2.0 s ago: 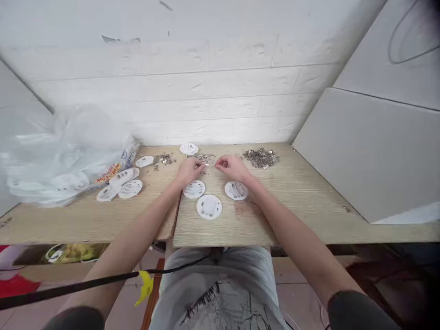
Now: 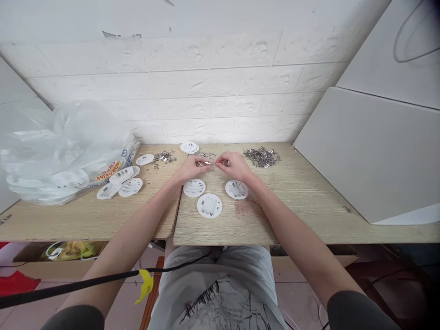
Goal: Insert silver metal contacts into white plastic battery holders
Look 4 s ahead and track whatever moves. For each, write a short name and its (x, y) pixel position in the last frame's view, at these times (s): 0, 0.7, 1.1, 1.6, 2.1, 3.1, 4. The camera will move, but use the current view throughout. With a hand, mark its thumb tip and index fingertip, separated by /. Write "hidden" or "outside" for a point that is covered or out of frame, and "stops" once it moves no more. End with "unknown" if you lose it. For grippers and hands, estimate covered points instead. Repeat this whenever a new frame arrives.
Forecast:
round white battery holder: (236, 190) (236, 190) (236, 190) (236, 190) (236, 190) (211, 170) (212, 166)
small thin screwdriver: (221, 164) hidden hidden (219, 159) (228, 155) (226, 163) (224, 158)
left hand: (212, 167)/(211, 164) (212, 170)/(213, 170) (213, 166)/(214, 164) (216, 164)/(211, 157) (226, 177)/(231, 164) (213, 172)/(208, 164) (213, 167)/(211, 155)

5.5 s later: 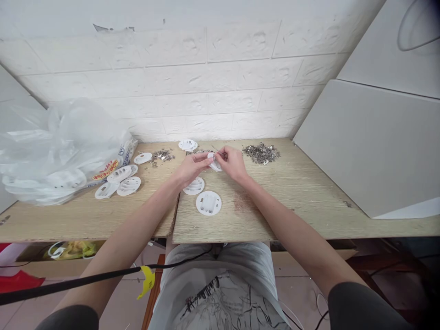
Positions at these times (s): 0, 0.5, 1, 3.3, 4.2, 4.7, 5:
round white battery holder: (214, 162) (213, 164) (206, 162) hidden (210, 166) (209, 162) (211, 159)
left hand: (215, 159)/(219, 155) (214, 159)/(217, 156) (208, 152)/(212, 160) unknown
right hand: (217, 154)/(217, 158) (213, 157)/(216, 165) (211, 158)/(214, 168) (216, 160)/(220, 164) (214, 160)/(219, 166) (216, 157)/(217, 161) (212, 156)/(216, 161)

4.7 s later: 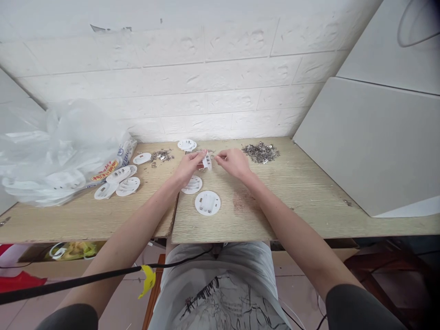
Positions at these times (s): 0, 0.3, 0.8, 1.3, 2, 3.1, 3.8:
small thin screwdriver: (219, 157) (222, 156) (220, 157) (220, 157) (226, 151) (217, 153) (220, 154)
left hand: (207, 150)/(210, 160) (205, 150)/(209, 153) (208, 158)/(206, 153) (206, 160)/(199, 154) (200, 150)/(203, 151) stops
right hand: (215, 157)/(216, 161) (211, 155)/(215, 160) (208, 157)/(215, 163) (208, 157)/(213, 161) (215, 150)/(218, 153) (206, 155)/(214, 160) (211, 150)/(214, 162)

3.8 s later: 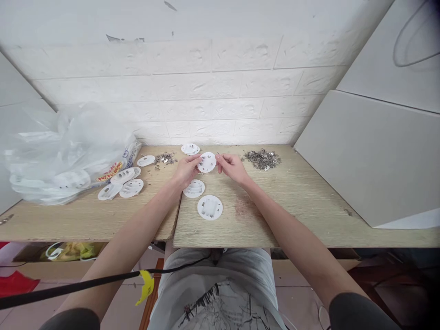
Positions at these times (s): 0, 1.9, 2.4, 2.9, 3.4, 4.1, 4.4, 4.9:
round white battery holder: (207, 162) hidden (212, 168) (213, 166) (217, 172) (224, 184) (231, 191) (230, 193)
small thin screwdriver: (224, 159) hidden (227, 160) (231, 163) (232, 161) (237, 159) (245, 156) (243, 158)

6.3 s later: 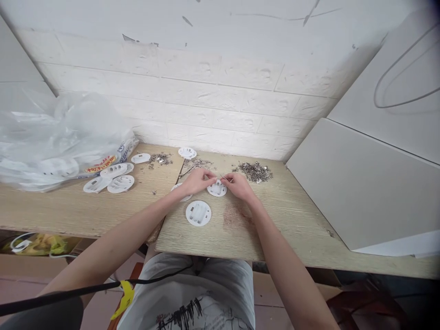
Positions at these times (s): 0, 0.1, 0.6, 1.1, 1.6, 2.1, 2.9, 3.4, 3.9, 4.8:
round white battery holder: (217, 188) (217, 187) (216, 186) (216, 184) (217, 182) (217, 180) (217, 180) (218, 181) (217, 182) (291, 214)
small thin screwdriver: (226, 181) (227, 178) (230, 178) (230, 179) (230, 181) (229, 181) (229, 182) (228, 181) (231, 178) (247, 177)
left hand: (218, 180)/(217, 179) (220, 189)/(220, 178) (219, 195)/(221, 173) (219, 195)/(219, 171) (223, 190)/(220, 169) (224, 190)/(221, 167) (224, 191)/(220, 170) (224, 191)/(221, 172) (223, 190)/(220, 176) (206, 169)/(211, 166)
right hand: (222, 180)/(222, 185) (224, 178)/(222, 184) (224, 178)/(223, 181) (227, 180)/(225, 185) (231, 181)/(229, 185) (231, 183)/(230, 187) (231, 183)/(229, 187) (230, 182)/(228, 185) (230, 179)/(228, 183) (251, 182)/(243, 180)

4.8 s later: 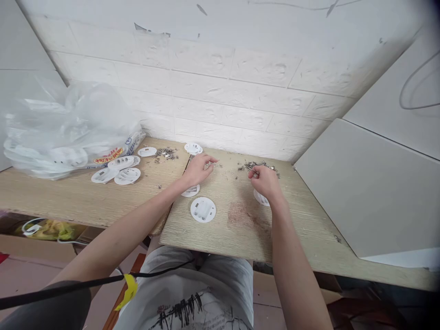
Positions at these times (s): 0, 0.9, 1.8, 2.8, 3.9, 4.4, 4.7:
round white battery holder: (190, 189) (190, 189) (194, 187) (214, 187) stops
small thin screwdriver: (254, 176) (265, 176) (253, 172) (239, 174) (229, 183) stops
left hand: (212, 165)/(218, 163) (197, 167)/(199, 171) (199, 182)/(207, 177) (217, 183)/(223, 177) (208, 186)/(222, 186) stops
right hand: (257, 181)/(249, 179) (262, 179)/(261, 178) (248, 169)/(250, 173) (236, 175)/(232, 174) (222, 187)/(220, 189) stops

